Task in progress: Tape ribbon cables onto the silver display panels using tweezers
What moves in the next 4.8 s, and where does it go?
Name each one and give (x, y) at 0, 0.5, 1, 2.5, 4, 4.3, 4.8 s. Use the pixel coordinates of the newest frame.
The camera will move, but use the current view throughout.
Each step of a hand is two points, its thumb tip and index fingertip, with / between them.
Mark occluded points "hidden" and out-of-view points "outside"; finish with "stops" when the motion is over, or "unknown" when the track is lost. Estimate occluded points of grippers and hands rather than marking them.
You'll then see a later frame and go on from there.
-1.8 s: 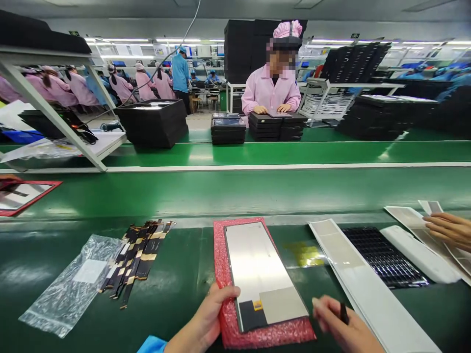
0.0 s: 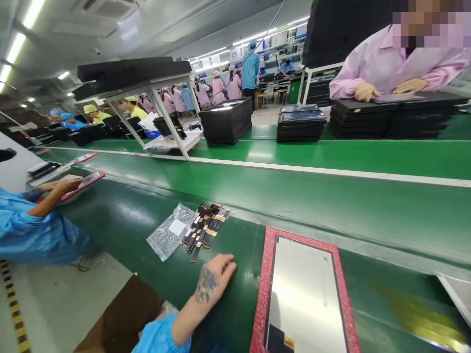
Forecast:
black and gold ribbon cable: hidden hidden (257, 255) (296, 302) (295, 302) (300, 293) (300, 293)
black tweezers: hidden hidden hidden (302, 327) (435, 352) outside (444, 305)
left hand: (234, 265)/(235, 260) (209, 239)/(206, 243) (247, 275)/(242, 285) (277, 352)/(288, 352) (277, 347)/(294, 344) (305, 343)/(318, 329) (389, 346)/(378, 302)

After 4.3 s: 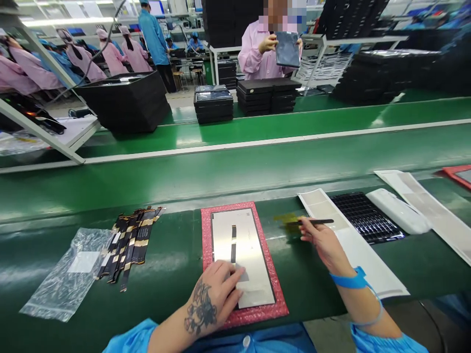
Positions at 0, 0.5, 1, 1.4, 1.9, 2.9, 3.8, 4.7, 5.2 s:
black tweezers: (312, 223) (301, 211) (300, 213) (300, 213) (300, 212) (268, 289) (266, 284) stops
small piece of yellow tape: hidden hidden (277, 219) (278, 217) (278, 218) (238, 292) stops
left hand: (241, 287)/(248, 270) (286, 249)/(279, 226) (285, 250)/(280, 228) (285, 250)/(279, 228) (284, 250)/(279, 228) (225, 307)/(228, 275) (223, 307)/(227, 277) (223, 310)/(234, 292) (228, 310)/(238, 292)
right hand: (302, 217)/(298, 222) (290, 210)/(294, 211) (288, 211)/(292, 212) (288, 212)/(292, 214) (291, 211)/(294, 214) (256, 284)/(266, 283) (253, 280)/(262, 281) stops

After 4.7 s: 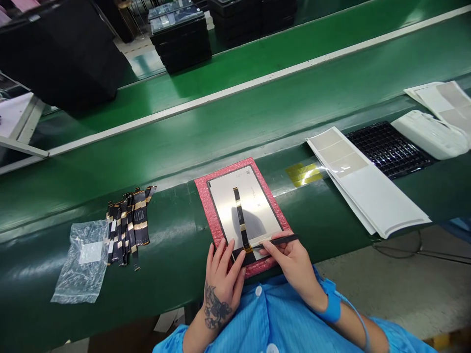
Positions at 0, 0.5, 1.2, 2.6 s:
black tweezers: (276, 241) (277, 241) (281, 237) (299, 230)
left hand: (237, 267)/(244, 251) (242, 267)/(249, 251) (245, 265)/(252, 245) (244, 271)/(236, 244)
right hand: (264, 241)/(272, 239) (263, 241)/(271, 240) (267, 237)/(272, 234) (286, 228)/(291, 225)

